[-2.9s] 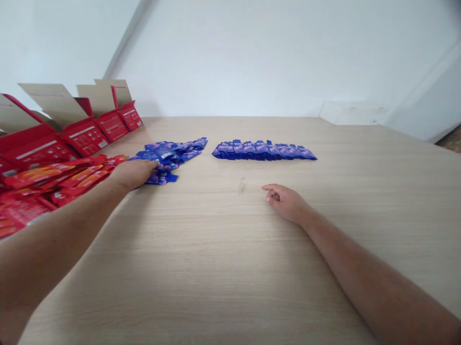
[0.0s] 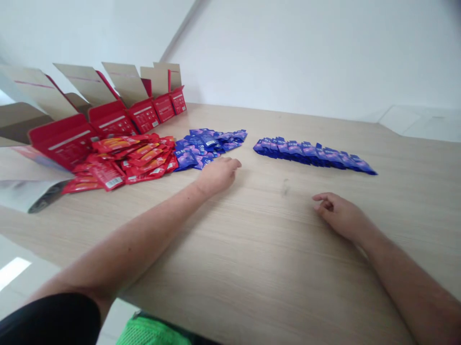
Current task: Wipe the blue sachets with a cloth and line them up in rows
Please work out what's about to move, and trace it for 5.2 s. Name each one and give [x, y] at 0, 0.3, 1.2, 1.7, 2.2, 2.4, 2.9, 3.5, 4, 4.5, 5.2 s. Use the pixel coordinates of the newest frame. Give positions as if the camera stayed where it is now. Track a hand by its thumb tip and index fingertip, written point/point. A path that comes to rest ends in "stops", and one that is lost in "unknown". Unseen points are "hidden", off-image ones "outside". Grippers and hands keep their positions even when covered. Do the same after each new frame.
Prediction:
blue sachet: [189, 159] [197, 157] [291, 196] [382, 159] [355, 154] [355, 155] [353, 156] hidden hidden hidden hidden
blue sachet: [192, 175] [192, 175] [192, 175] [192, 175] [192, 175] [192, 175] [192, 175] [192, 175] [201, 174] [264, 188] [412, 158]
left hand: [232, 172]/[240, 168] [206, 169]/[215, 157] [286, 185]/[274, 190] [281, 202]/[279, 206] [278, 206]/[276, 210] [277, 206]/[276, 210] [278, 206]/[277, 210] [238, 188]/[241, 189] [203, 184]/[195, 167] [271, 196]/[261, 189] [301, 219]/[299, 207]
right hand: [315, 205]/[314, 200] [316, 204]/[315, 200] [293, 196]/[291, 201] [381, 155]/[378, 163] [353, 151]/[356, 153] unknown

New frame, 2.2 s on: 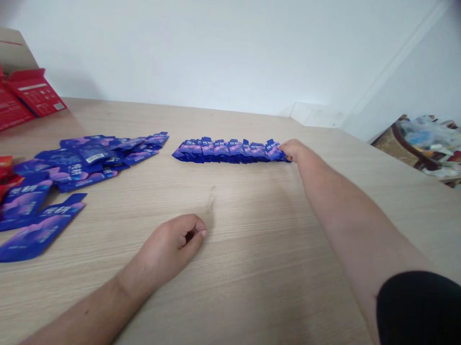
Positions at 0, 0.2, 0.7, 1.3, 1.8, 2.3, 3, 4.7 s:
blue sachet: [40, 231] [40, 231] [40, 231] [40, 231] [71, 222] [165, 224] [311, 148] hidden
left hand: [202, 233]/[202, 238] [201, 234]/[202, 239] [203, 233]/[204, 238] [132, 232]/[142, 228] [77, 238]/[58, 211] [176, 235]/[167, 224] [227, 244]/[226, 228] [108, 229]/[118, 222]

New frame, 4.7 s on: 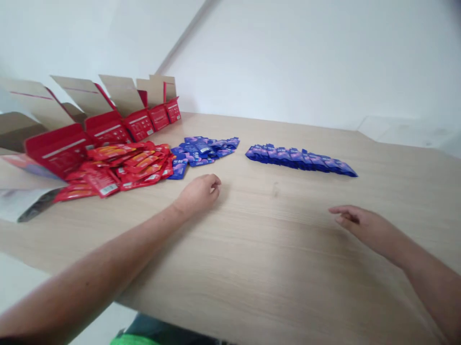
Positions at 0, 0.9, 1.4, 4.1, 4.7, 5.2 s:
blue sachet: [179, 169] [219, 188] [258, 207] hidden hidden hidden
blue sachet: hidden hidden hidden [181, 157] [188, 156] [255, 180]
left hand: [217, 188]/[219, 186] [187, 166]/[185, 166] [258, 203]/[255, 198] [219, 183]/[222, 181] [195, 163]/[194, 153] [248, 177]/[240, 181]

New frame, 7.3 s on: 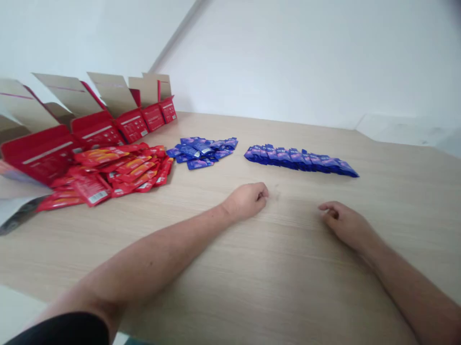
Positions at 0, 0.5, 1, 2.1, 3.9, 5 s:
blue sachet: hidden hidden [233, 175] [239, 177] [284, 196] [343, 248]
blue sachet: hidden hidden hidden hidden [263, 225] [286, 231]
blue sachet: hidden hidden hidden hidden [236, 251] [246, 247]
blue sachet: [228, 144] [228, 144] [228, 144] [231, 141] [226, 160] [226, 160]
left hand: [260, 198]/[264, 197] [204, 166]/[201, 161] [232, 175]/[228, 173] [233, 146]/[228, 134] [249, 240]/[255, 210] [224, 241]/[234, 214]
right hand: [322, 212]/[319, 208] [319, 210]/[317, 207] [319, 211]/[317, 206] [318, 211]/[316, 207] [280, 198]/[281, 192] [285, 247]/[276, 225]

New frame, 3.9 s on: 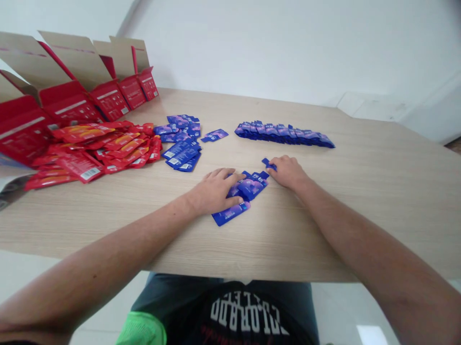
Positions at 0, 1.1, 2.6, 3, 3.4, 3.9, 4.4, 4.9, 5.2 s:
blue sachet: [271, 167] [314, 194] [314, 194] [303, 192] [287, 196] [290, 175] [282, 171] [307, 180] [299, 198]
blue sachet: [253, 185] [272, 191] [273, 195] [279, 194] stops
blue sachet: [230, 211] [239, 208] [258, 187] [263, 188] stops
blue sachet: [236, 191] [237, 186] [248, 180] [249, 175] stops
blue sachet: hidden [218, 185] [237, 177] [229, 183] stops
left hand: [241, 200]/[245, 177] [220, 204]/[227, 183] [254, 207]/[257, 183] [271, 211]/[272, 182] [269, 206]/[270, 186] stops
right hand: [267, 169]/[268, 164] [271, 206]/[264, 190] [269, 192]/[276, 166] [300, 203]/[303, 187] [278, 210]/[283, 189] [315, 194]/[314, 201] [270, 179]/[281, 166] [310, 182]/[311, 164] [303, 198]/[302, 182]

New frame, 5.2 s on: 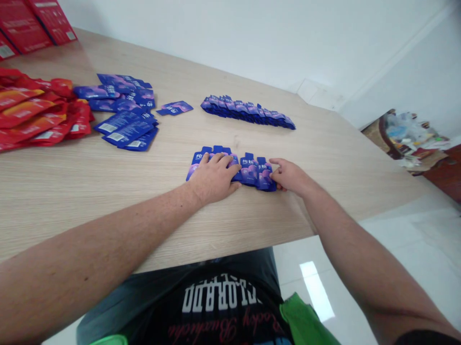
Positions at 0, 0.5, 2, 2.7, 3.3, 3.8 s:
blue sachet: [267, 176] [255, 170] [266, 170] [266, 168] [272, 168] [278, 169]
blue sachet: [249, 171] [245, 168] [258, 167] [257, 167] [265, 165] [272, 167]
blue sachet: [234, 167] [232, 167] [248, 165] [248, 165] [256, 164] [263, 165]
blue sachet: [218, 154] [219, 167] [238, 164] [238, 164] [246, 162] [254, 163]
blue sachet: [195, 164] [207, 170] hidden hidden hidden hidden
left hand: [240, 184]/[241, 168] [218, 190]/[224, 154] [241, 180]/[239, 156] [241, 179]/[239, 156] [251, 177]/[248, 155] [260, 178]/[256, 155]
right hand: [270, 175]/[269, 161] [256, 174]/[258, 154] [272, 156]/[272, 145] [265, 165]/[264, 157] [270, 165]/[269, 156] [276, 166]/[274, 157]

